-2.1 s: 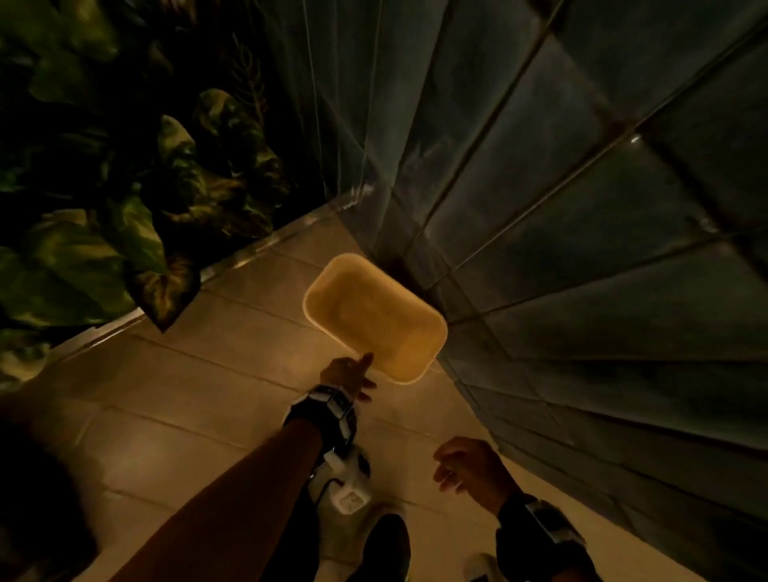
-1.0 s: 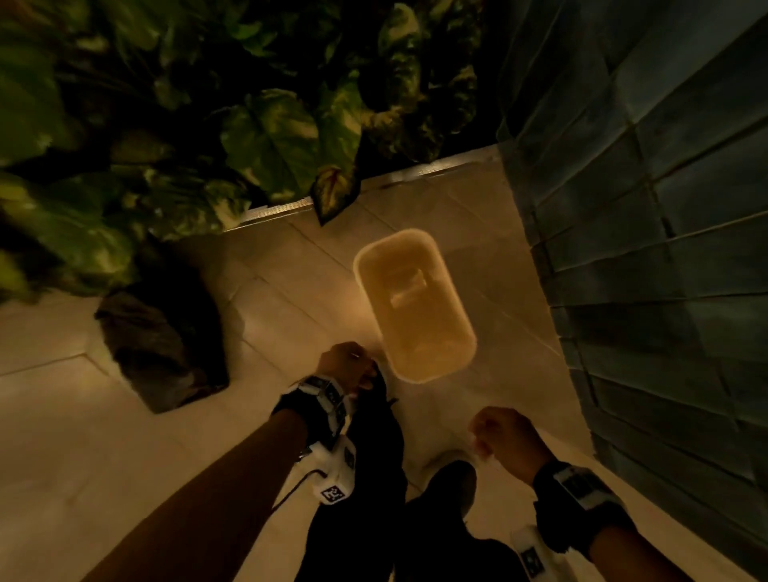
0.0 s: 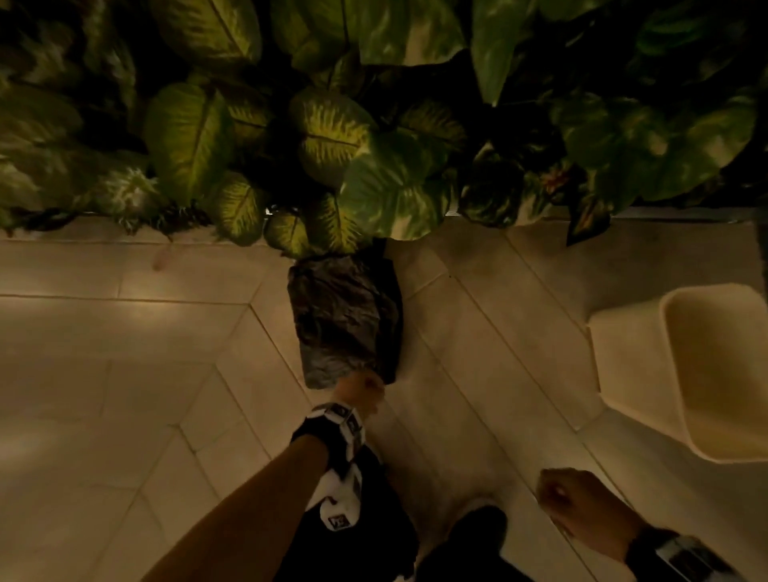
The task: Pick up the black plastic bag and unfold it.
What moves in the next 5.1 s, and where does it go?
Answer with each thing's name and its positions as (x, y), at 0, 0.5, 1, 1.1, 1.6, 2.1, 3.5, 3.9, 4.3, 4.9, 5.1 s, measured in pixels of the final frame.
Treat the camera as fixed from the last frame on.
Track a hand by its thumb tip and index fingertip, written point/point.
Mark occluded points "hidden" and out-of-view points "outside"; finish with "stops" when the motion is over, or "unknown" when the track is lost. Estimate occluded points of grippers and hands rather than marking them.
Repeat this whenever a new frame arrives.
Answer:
black plastic bag: (343, 318) (360, 326) (456, 329) (480, 345) (526, 368) (515, 368) (536, 308) (535, 300) (526, 315) (483, 330) (482, 336)
left hand: (377, 392)/(383, 400) (344, 294)/(315, 283) (450, 303)/(454, 302) (478, 313)/(484, 310) (548, 365)/(545, 310) (530, 361)/(535, 288) (540, 341)/(553, 317) (510, 264)/(508, 252) (523, 308)/(533, 303) (441, 235)/(447, 219) (499, 270)/(498, 249)
right hand: (543, 498)/(551, 515) (494, 413)/(492, 421) (503, 360)/(512, 334) (513, 357)/(519, 331) (528, 358)/(539, 334) (534, 360)/(549, 337) (556, 349)/(542, 327) (622, 354)/(617, 340) (561, 358)/(583, 320) (616, 366)/(607, 355) (599, 363)/(643, 324)

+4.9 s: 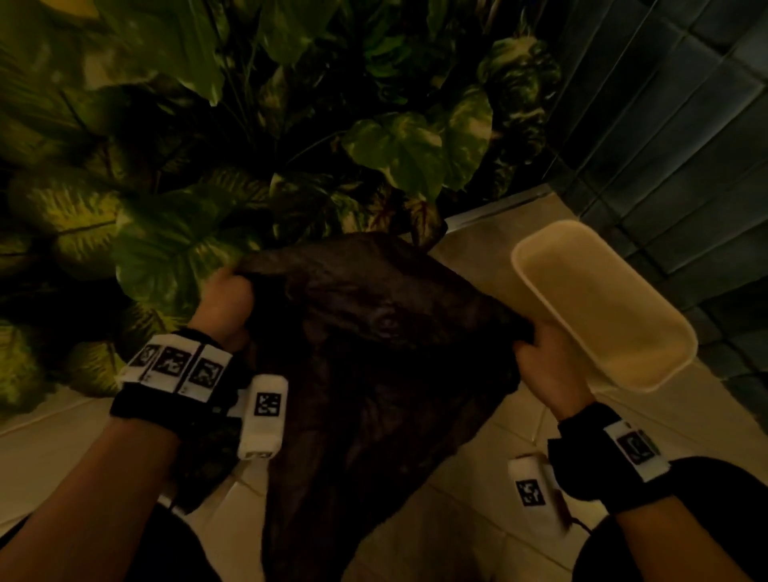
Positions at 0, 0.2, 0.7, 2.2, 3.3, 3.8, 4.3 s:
black plastic bag: (372, 372) (368, 378) (368, 424) (405, 412) (406, 403) (409, 407) (404, 432)
left hand: (257, 278)/(265, 262) (333, 288)/(323, 266) (366, 368)/(365, 353) (333, 384)/(366, 374) (393, 302)/(387, 280) (392, 327)/(394, 297) (396, 321)/(402, 304)
right hand: (506, 338)/(494, 332) (477, 336)/(492, 274) (473, 348)/(464, 347) (468, 415)/(460, 416) (458, 374)/(463, 376) (472, 362)/(477, 347) (447, 383)/(445, 338)

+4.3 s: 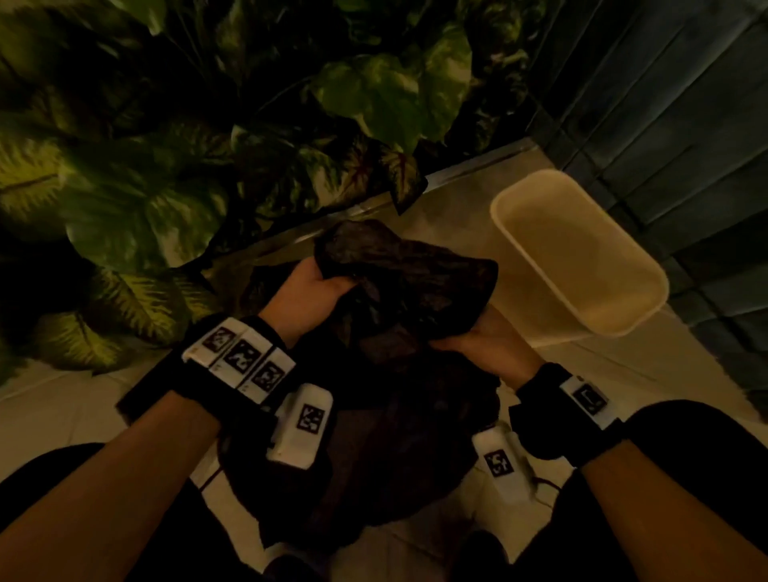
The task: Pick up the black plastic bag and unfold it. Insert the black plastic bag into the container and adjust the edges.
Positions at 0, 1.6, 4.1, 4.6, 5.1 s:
black plastic bag: (384, 384) (592, 279) (480, 350) (519, 373) (535, 396)
left hand: (372, 275)/(377, 257) (584, 290)/(600, 268) (498, 289)/(492, 265) (495, 307)/(493, 283) (477, 318)/(481, 288)
right hand: (425, 336)/(424, 292) (661, 291)/(657, 293) (529, 327)/(510, 337) (480, 351)/(498, 323) (489, 348)/(481, 349)

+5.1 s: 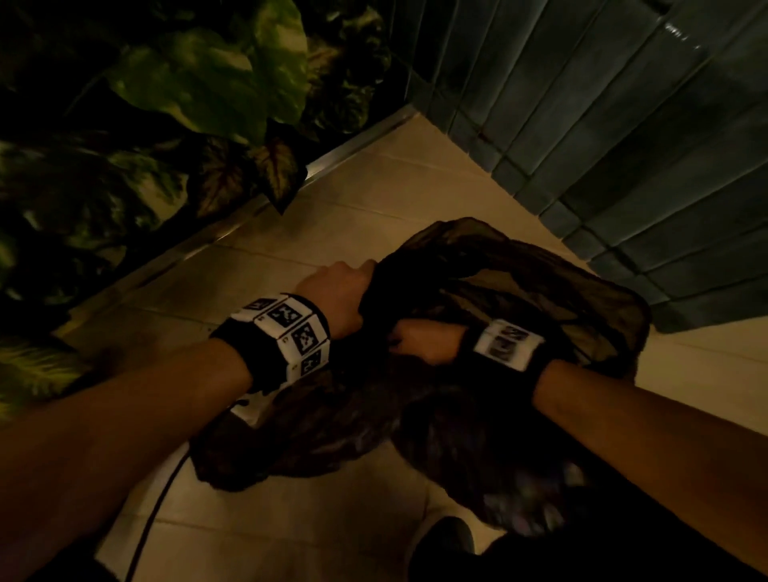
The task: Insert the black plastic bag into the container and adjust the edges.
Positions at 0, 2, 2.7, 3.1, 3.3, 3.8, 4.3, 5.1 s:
black plastic bag: (444, 378) (400, 401) (394, 406) (421, 407) (396, 402) (373, 416) (389, 407) (407, 415)
left hand: (370, 312)/(371, 278) (323, 284)/(318, 259) (353, 311)/(354, 271) (330, 277)/(332, 284) (307, 278)/(311, 282) (300, 289)/(281, 247) (359, 309)/(355, 279) (333, 252)/(338, 260)
right hand: (389, 341)/(384, 342) (359, 335)/(353, 333) (350, 355)/(364, 345) (362, 359)/(379, 342) (392, 310)/(405, 307) (368, 334)/(369, 347) (399, 301)/(393, 269) (436, 291)/(432, 303)

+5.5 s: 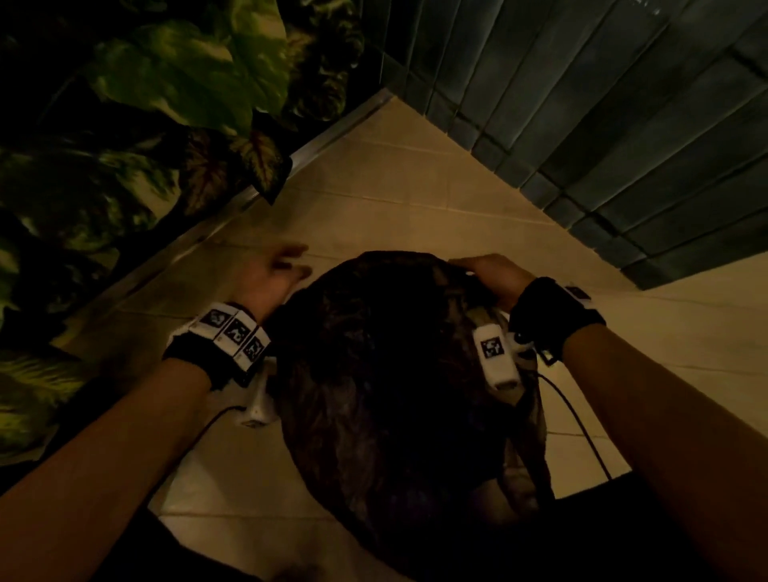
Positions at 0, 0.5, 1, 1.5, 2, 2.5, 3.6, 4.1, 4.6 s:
black plastic bag: (408, 402) (399, 363) (381, 395) (376, 374) (363, 349) (372, 352) (375, 360) (368, 363) (374, 368)
left hand: (309, 267)/(310, 250) (333, 262)/(336, 247) (377, 307)/(393, 267) (322, 293)/(330, 262) (323, 320)/(322, 272) (300, 300)/(297, 241) (337, 209)/(337, 213) unknown
right hand: (449, 262)/(444, 279) (459, 346)/(472, 341) (443, 283)/(439, 281) (500, 272)/(502, 292) (419, 286)/(410, 282) (471, 334)/(464, 326) (390, 229)/(385, 240) (402, 249)/(398, 262) (436, 232)/(436, 243)

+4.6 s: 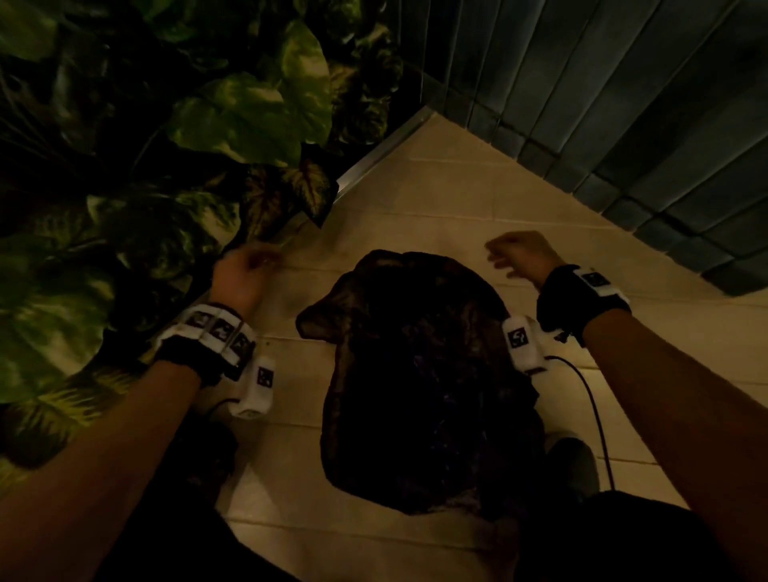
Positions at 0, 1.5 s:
black plastic bag: (422, 384) (365, 316)
left hand: (276, 266)/(291, 257) (294, 246)/(293, 200)
right hand: (481, 245)/(482, 256) (467, 355)/(455, 343)

